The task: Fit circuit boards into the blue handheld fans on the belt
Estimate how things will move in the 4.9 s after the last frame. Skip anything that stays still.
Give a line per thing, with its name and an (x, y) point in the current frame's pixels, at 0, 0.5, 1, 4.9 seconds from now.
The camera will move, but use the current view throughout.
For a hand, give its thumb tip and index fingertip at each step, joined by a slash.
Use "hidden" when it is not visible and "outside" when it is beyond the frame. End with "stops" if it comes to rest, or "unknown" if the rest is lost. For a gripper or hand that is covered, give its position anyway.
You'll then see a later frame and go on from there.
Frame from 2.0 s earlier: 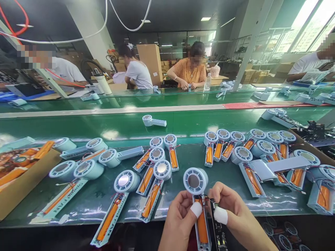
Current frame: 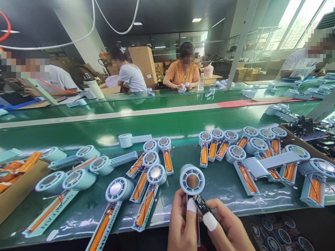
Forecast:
light blue handheld fan: (192, 192) (193, 193) (192, 195) (179, 176)
black circuit board: (206, 213) (206, 215) (207, 217) (176, 192)
light blue handheld fan: (241, 168) (241, 168) (241, 168) (234, 182)
left hand: (189, 199)/(187, 187) (193, 198)/(188, 185) (188, 195)/(190, 189) (204, 192)/(208, 202)

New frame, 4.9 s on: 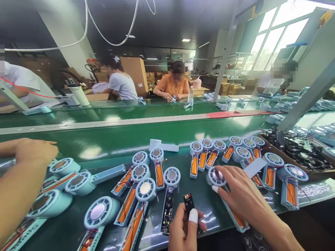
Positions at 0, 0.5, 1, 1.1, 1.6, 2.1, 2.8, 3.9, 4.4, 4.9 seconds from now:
light blue handheld fan: (224, 192) (208, 201) stops
black circuit board: (189, 208) (188, 208) (197, 213) (200, 211) (189, 207) (189, 207) (190, 212) (191, 214) (192, 215) (193, 216)
left hand: (197, 206)/(200, 217) (194, 207)/(196, 208) (210, 210)/(206, 206) (209, 205)/(209, 206) (203, 201)/(203, 212) (203, 206)/(201, 210) (199, 207)/(202, 213) (189, 218)/(196, 216) (185, 225)/(194, 229) (187, 224)/(198, 226)
right hand: (220, 183)/(212, 170) (223, 210)/(211, 201) (209, 194)/(204, 197) (210, 195)/(205, 198) (209, 208)/(196, 208) (210, 207)/(200, 208) (207, 210)/(197, 208) (205, 209)/(202, 217) (205, 210)/(203, 220) (206, 210)/(194, 208)

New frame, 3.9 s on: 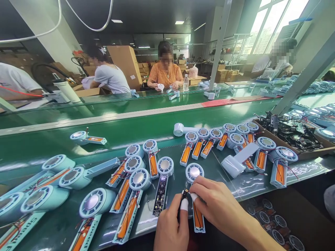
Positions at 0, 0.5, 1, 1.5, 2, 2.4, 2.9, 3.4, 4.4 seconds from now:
left hand: (182, 203)/(189, 200) (178, 209)/(187, 212) (179, 208)/(190, 209) (181, 203)/(187, 197) (177, 200)/(178, 187) (184, 200)/(188, 199) (183, 199)/(184, 191) (182, 207)/(186, 193) (180, 207)/(186, 189)
right hand: (197, 194)/(194, 201) (197, 195)/(194, 203) (197, 195)/(185, 194) (211, 188)/(199, 181) (209, 195)/(197, 203) (196, 196)/(187, 198) (196, 193)/(189, 197) (194, 195)/(194, 204) (205, 197)/(194, 193)

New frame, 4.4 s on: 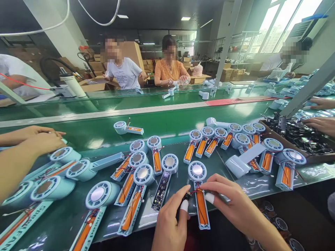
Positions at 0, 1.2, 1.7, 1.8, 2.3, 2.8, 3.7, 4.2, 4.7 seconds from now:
light blue handheld fan: (199, 187) (199, 187) (199, 187) (199, 187) (199, 187) (199, 187) (197, 196) (192, 195) (190, 195)
black circuit board: (185, 199) (183, 199) (192, 200) (191, 198) (187, 197) (218, 226) (217, 200) (214, 198) (215, 223)
left hand: (183, 204)/(189, 187) (181, 200)/(183, 186) (185, 205)/(189, 191) (185, 207)/(189, 192) (181, 204)/(194, 195) (187, 216)/(202, 200) (204, 198)/(204, 185) (195, 192)/(192, 184) (190, 194)/(186, 185)
right hand: (209, 195)/(198, 191) (197, 189)/(192, 192) (197, 189)/(193, 195) (197, 189)/(193, 197) (197, 191)/(187, 194) (198, 192)/(193, 190) (215, 200)/(215, 196) (205, 199)/(203, 188) (206, 229)/(209, 232)

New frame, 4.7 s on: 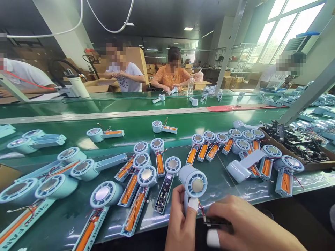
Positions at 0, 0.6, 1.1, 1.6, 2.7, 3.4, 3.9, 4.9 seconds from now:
light blue handheld fan: (193, 197) (197, 197) (192, 194) (191, 199) (194, 193) (190, 190) (195, 189) (196, 181)
black circuit board: (219, 224) (204, 209) (204, 210) (210, 216) (213, 214) (202, 212) (202, 214) (205, 192)
left hand: (193, 195)/(189, 187) (200, 210)/(197, 188) (193, 199)/(188, 188) (192, 207)/(185, 194) (186, 194)/(185, 186) (185, 195)/(184, 184) (191, 191)/(191, 184) (167, 202)/(165, 188)
right hand: (209, 230)/(213, 233) (207, 202)/(210, 226) (200, 214)/(201, 228) (203, 218)/(199, 202) (212, 216)/(205, 194) (205, 217)/(202, 188) (202, 235)/(199, 186) (216, 210)/(206, 186)

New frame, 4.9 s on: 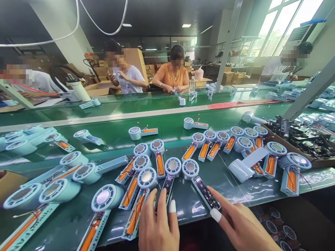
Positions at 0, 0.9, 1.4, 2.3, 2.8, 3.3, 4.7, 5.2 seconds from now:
light blue handheld fan: (170, 179) (170, 182) (171, 186) (171, 185) (170, 184) (172, 183) (171, 183) (176, 183)
black circuit board: (167, 189) (168, 194) (169, 202) (169, 198) (168, 196) (171, 197) (170, 197) (179, 198)
left hand: (168, 204)/(166, 190) (169, 208)/(172, 196) (172, 205)/(173, 188) (171, 206)/(173, 195) (170, 205)/(172, 193) (172, 205)/(173, 193) (171, 208)/(170, 194) (168, 223)/(170, 194)
right hand: (218, 211)/(208, 186) (213, 207)/(205, 192) (207, 205)/(202, 186) (207, 201)/(202, 186) (208, 201)/(201, 185) (205, 206)/(201, 186) (206, 197)/(201, 187) (196, 208)/(195, 186)

